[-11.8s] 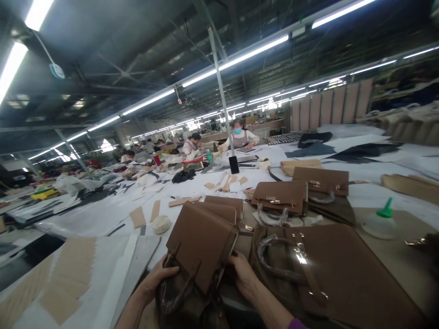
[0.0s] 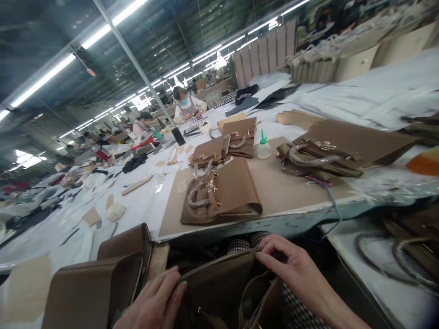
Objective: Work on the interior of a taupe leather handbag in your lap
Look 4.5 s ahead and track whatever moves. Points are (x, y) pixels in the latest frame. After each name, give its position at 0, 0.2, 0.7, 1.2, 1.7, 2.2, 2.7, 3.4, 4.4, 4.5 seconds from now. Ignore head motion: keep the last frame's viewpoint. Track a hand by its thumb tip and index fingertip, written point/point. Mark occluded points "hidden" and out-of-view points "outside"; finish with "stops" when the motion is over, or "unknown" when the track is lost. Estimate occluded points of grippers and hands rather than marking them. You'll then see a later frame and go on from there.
taupe leather handbag: (223, 294) (226, 294) (232, 292) (245, 287) (248, 283) (256, 286) (260, 290) (264, 291) stops
right hand: (259, 250)/(269, 263) (259, 250)/(269, 263) (263, 251)/(272, 264) (265, 253)/(274, 265) (267, 252)/(275, 263) (268, 256)/(278, 267) (271, 269)/(276, 272) (284, 269)/(287, 275) (285, 277)/(287, 278) (284, 276)/(284, 277)

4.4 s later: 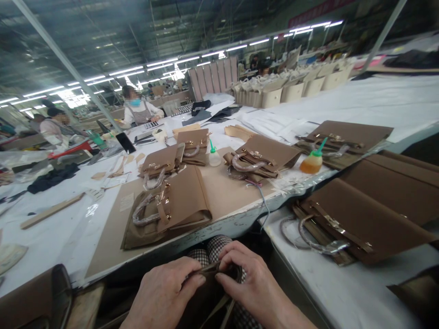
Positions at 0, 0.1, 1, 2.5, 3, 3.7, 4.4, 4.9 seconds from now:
taupe leather handbag: (206, 302) (207, 302) (210, 304) stops
left hand: (197, 274)/(202, 280) (198, 276)/(202, 281) (201, 281)/(207, 282) (200, 274)/(199, 285) (207, 278)/(206, 289) (206, 281)/(204, 288) (202, 278)/(203, 279) (205, 278)/(211, 279)
right hand: (224, 276)/(225, 277) (223, 276)/(222, 277) (219, 272)/(224, 280) (219, 273)/(222, 258) (220, 276)/(222, 261) (222, 279)/(223, 278) (229, 278)/(232, 280) (232, 289)/(237, 288)

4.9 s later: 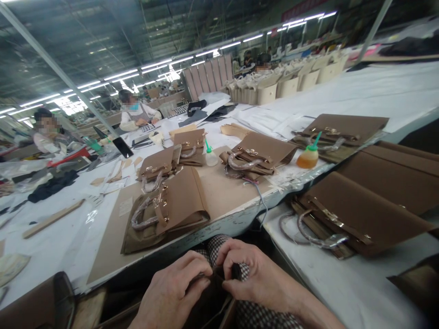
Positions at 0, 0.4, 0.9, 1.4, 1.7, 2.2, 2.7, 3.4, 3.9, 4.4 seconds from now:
taupe leather handbag: (209, 305) (211, 306) (209, 303) (209, 304) (209, 303) (210, 303) (210, 304) (205, 305) (204, 313) outside
left hand: (202, 278)/(208, 280) (205, 276)/(207, 284) (201, 278)/(202, 272) (203, 280)/(207, 278) (205, 278)/(210, 276) (206, 278)/(214, 278) (211, 274)/(214, 281) (204, 259)/(204, 265) (210, 260)/(206, 275) (199, 254)/(195, 260)
right hand: (228, 288)/(233, 288) (230, 290)/(234, 289) (231, 273)/(230, 270) (221, 277)/(224, 278) (226, 271)/(225, 277) (226, 268)/(228, 275) (225, 268)/(226, 274) (223, 261)/(221, 265) (223, 262)/(221, 267) outside

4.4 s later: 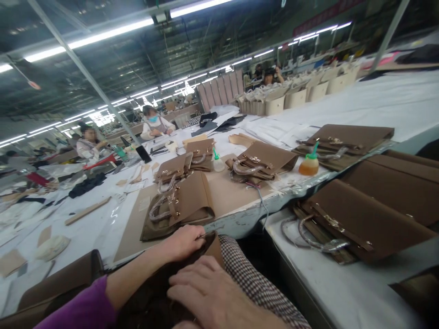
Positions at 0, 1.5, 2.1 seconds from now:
taupe leather handbag: (171, 288) (198, 266) (206, 259)
left hand: (205, 242)/(201, 246) (177, 250)/(182, 237) (188, 245)/(181, 246)
right hand: (176, 315)/(175, 295) (224, 255)/(223, 252) (227, 247)/(225, 247)

